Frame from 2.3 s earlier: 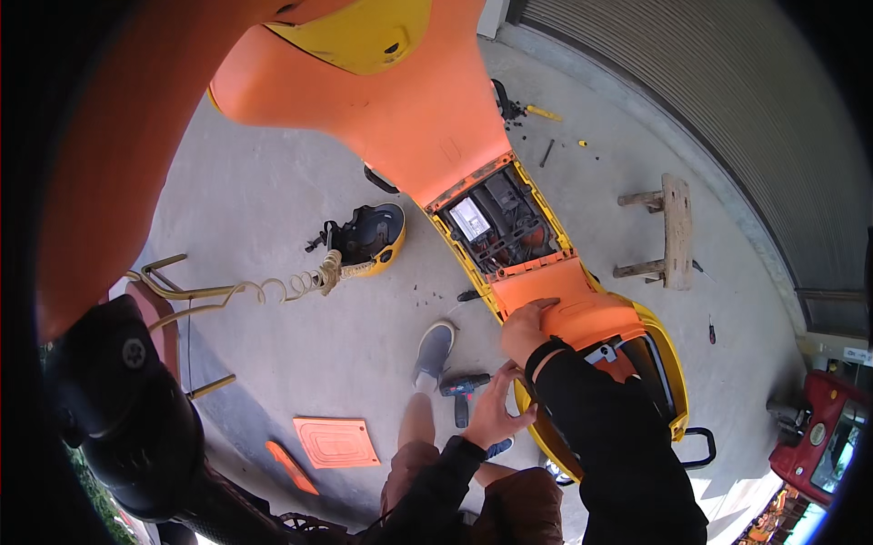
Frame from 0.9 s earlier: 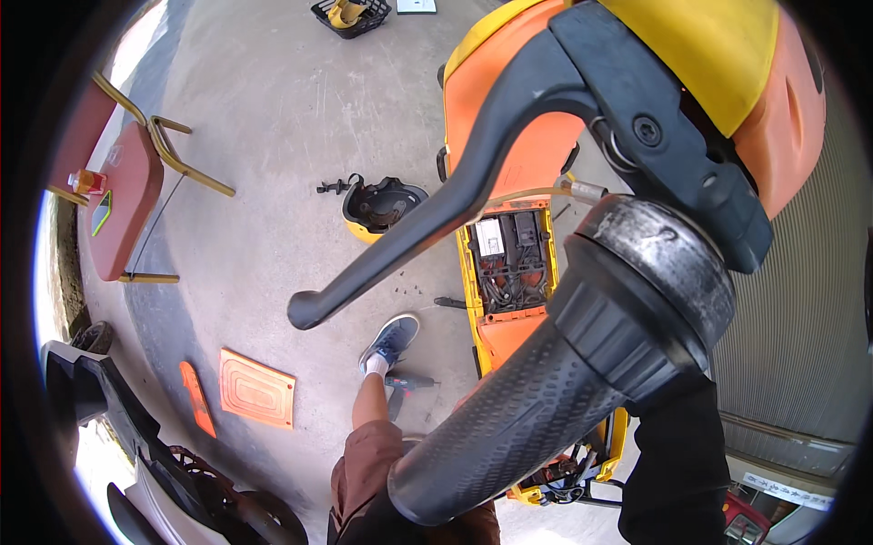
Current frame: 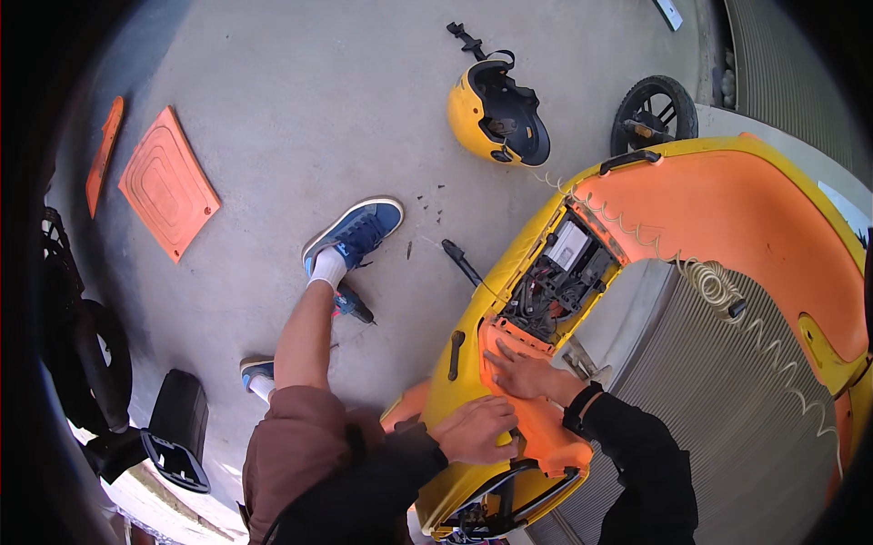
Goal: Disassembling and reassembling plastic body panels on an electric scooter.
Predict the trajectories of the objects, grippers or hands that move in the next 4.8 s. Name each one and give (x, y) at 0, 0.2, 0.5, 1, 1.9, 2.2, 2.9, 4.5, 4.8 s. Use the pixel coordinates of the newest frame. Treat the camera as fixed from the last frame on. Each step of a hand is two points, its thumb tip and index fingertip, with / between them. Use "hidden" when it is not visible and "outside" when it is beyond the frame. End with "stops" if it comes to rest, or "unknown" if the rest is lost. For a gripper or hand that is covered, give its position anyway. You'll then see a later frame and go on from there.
curved orange body panel: (535, 406) (536, 408) (540, 404) (540, 405) (527, 398) (534, 403) (552, 417) (565, 397) (554, 418)
yellow side fairing panel: (457, 409) (454, 409) (454, 407) (457, 420) (451, 427) (451, 440) (406, 444) (436, 443) (436, 448)
left hand: (512, 444)/(507, 430) (507, 445)/(501, 436) (539, 444)/(535, 414) (534, 476)/(515, 410) (516, 467)/(517, 411) (486, 454)/(512, 401) (455, 455)/(495, 392) (554, 405)/(554, 384) (551, 427)/(552, 401)
right hand: (497, 377)/(487, 350) (497, 382)/(486, 356) (494, 381)/(486, 352) (514, 387)/(522, 360) (576, 433)/(582, 413) (552, 425)/(555, 411) (527, 423)/(518, 414) (501, 446)/(500, 425) (499, 453)/(499, 430)

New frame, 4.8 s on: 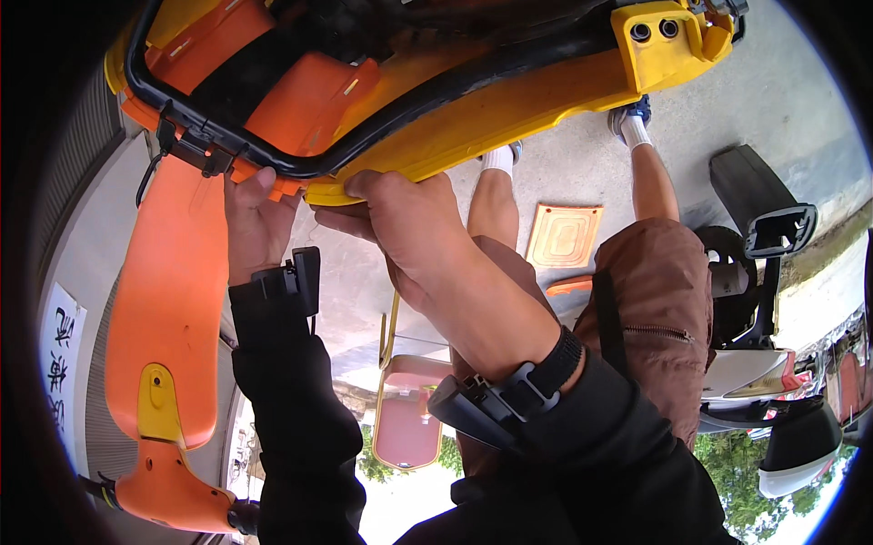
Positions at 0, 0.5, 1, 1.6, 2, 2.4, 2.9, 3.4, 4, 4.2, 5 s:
curved orange body panel: (245, 95) (267, 103) (262, 91) (247, 120) (251, 102) (291, 131) (418, 39) (429, 32) (421, 32) (422, 20) (419, 9)
yellow side fairing panel: (471, 116) (478, 102) (493, 110) (471, 148) (456, 152) (481, 165) stops
left hand: (269, 170)/(263, 126) (178, 138)/(212, 87) (257, 126)/(260, 107) (246, 167)/(252, 149) (249, 167)/(252, 148) (262, 163)/(272, 149) (339, 60)/(333, 58) (343, 42)/(345, 50) (334, 39)/(341, 46) (328, 38)/(337, 47) (316, 42)/(323, 51)
right hand: (354, 180)/(351, 158) (377, 169)/(370, 161) (388, 176)/(373, 163) (378, 191)/(374, 172) (368, 196)/(363, 193) (307, 160)/(302, 128) (342, 37)/(337, 57) (380, 35)/(374, 63) (446, 26)/(416, 64) (492, 27)/(458, 64) (502, 75)/(485, 85)

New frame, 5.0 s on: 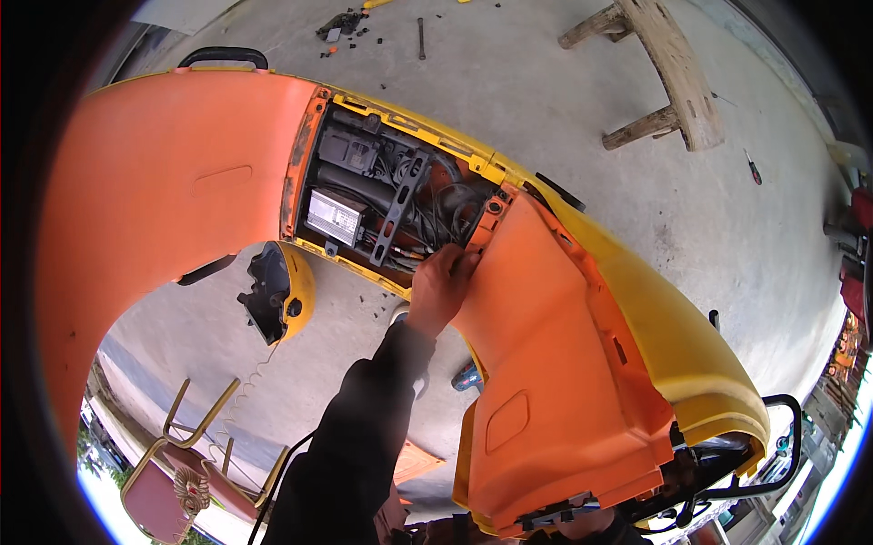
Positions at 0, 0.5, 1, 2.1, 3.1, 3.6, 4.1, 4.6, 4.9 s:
curved orange body panel: (557, 368) (538, 366) (561, 367) (560, 356) (539, 324) (475, 315) (498, 329) (520, 333) (531, 333)
yellow side fairing panel: (668, 341) (668, 341) (668, 341) (658, 302) (652, 303) (635, 288) (645, 287) (634, 291) (644, 301)
left hand: (472, 252)/(460, 261) (466, 258)/(457, 265) (478, 251)/(467, 259) (472, 240)/(464, 251) (425, 235)/(422, 243) (388, 213)/(385, 217) (406, 207)/(397, 216) (421, 219)/(415, 228) (436, 231)/(433, 239)
right hand: (571, 484)/(551, 469) (542, 479)/(532, 456) outside/(596, 510) (704, 375)/(705, 319) (722, 371)/(710, 333) (707, 382)/(702, 341) (713, 367)/(711, 329) (709, 380)/(698, 342) (703, 394)/(701, 345)

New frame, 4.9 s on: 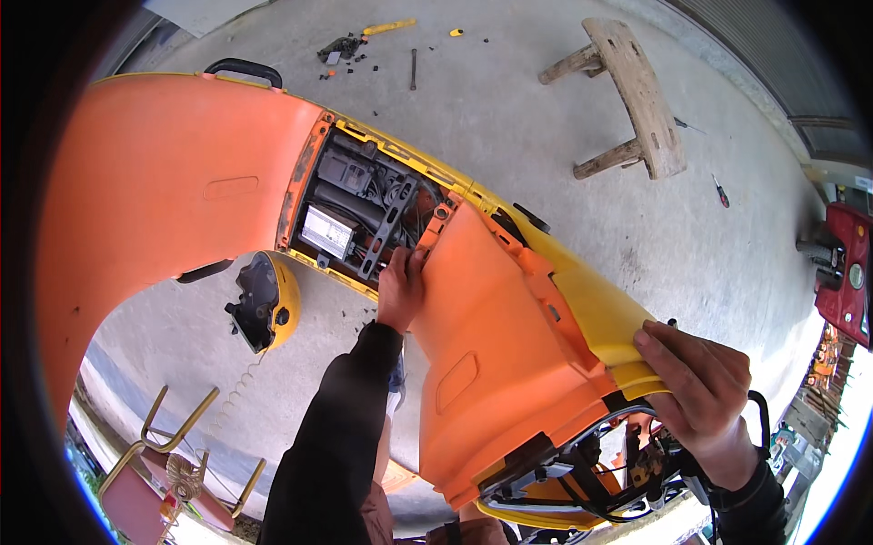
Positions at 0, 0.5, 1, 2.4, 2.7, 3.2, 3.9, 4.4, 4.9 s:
curved orange body panel: (502, 347) (486, 357) (453, 344) (387, 319) (368, 321) (418, 326) (299, 433) hidden (825, 447)
yellow side fairing panel: (546, 501) (546, 501) (546, 501) (503, 485) (498, 483) (514, 497) (537, 491) stops
yellow side fairing panel: (600, 311) (591, 312) (564, 300) (604, 332) stops
left hand: (416, 254)/(414, 261) (453, 476)/(428, 373) (434, 432)/(406, 376) (343, 385)/(354, 303) (312, 411)/(323, 332) (379, 397)/(370, 349) (275, 497)/(235, 441) unknown
right hand: (654, 381)/(643, 335) (640, 376)/(642, 329) (624, 359)/(623, 333) (503, 504)/(480, 481) (485, 504)/(477, 482) (485, 507)/(471, 488) outside/(536, 543) outside (695, 516)/(692, 509)

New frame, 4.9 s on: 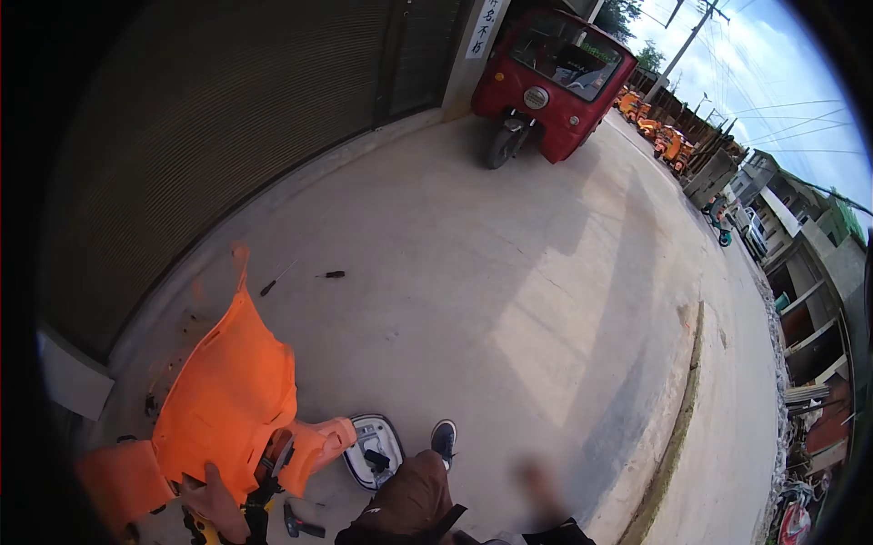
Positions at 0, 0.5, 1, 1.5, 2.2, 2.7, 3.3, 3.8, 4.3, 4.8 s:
curved orange body panel: (225, 395) (325, 342) (275, 271) (171, 375) (197, 491) (104, 429) (153, 482) (179, 498) (200, 499) (200, 504)
yellow side fairing panel: (205, 455) (205, 455) (205, 455) (205, 455) (205, 455) (205, 455) (205, 455) (205, 455) (224, 458) (224, 460)
left hand: (210, 461)/(191, 449) (319, 398)/(304, 366) (271, 298)/(251, 274) (197, 354)/(205, 402) (192, 448)/(205, 465) (99, 391)/(95, 413) (170, 417)/(164, 428) (174, 427)/(166, 436) (179, 463)/(176, 477) (181, 461)/(177, 471)
right hand: (522, 462)/(516, 460) (506, 337)/(505, 344) (294, 247)/(294, 263) (184, 328)/(187, 340) (156, 417)/(170, 423) (124, 400)/(126, 418) (154, 456)/(154, 463) (182, 464)/(183, 466) (199, 466)/(185, 483) (201, 478)/(185, 492)

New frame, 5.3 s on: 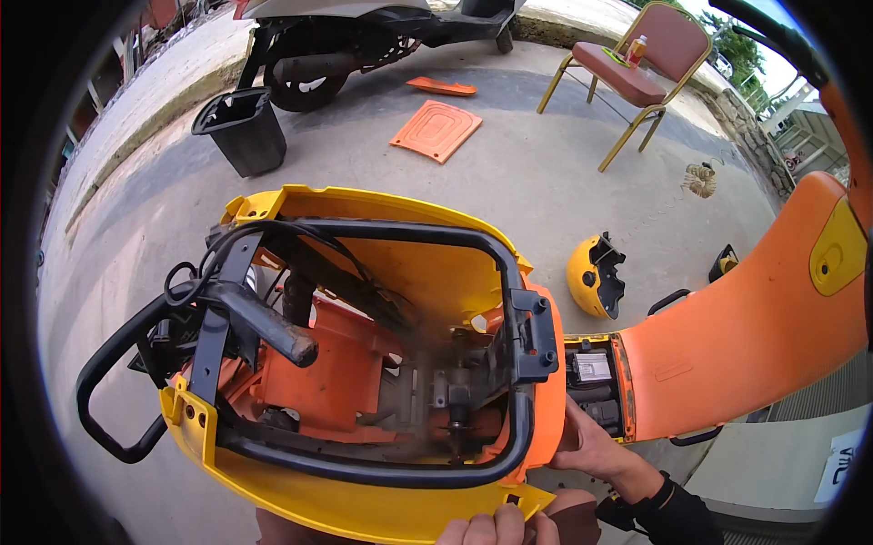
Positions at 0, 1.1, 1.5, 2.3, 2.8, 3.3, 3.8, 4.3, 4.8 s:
curved orange body panel: (543, 388) (531, 391) (526, 383) (563, 359) (627, 374) outside outside outside hidden
yellow side fairing panel: (362, 507) (361, 503) (369, 505) (376, 499) (361, 479) (353, 504) (353, 487) (356, 390) (376, 400)
left hand: outside/(545, 518) outside/(535, 518) outside/(523, 521) outside/(513, 492) (204, 530)/(173, 494) (165, 427)/(169, 403) (129, 402)/(122, 368) (148, 347)/(169, 308) (187, 345)/(218, 347)
right hand: (547, 450)/(543, 379) (558, 491)/(554, 416) (532, 502)/(584, 405) (575, 464)/(609, 390) (689, 463)/(699, 410) outside outside (569, 523)/(572, 516) (476, 443)/(521, 382)

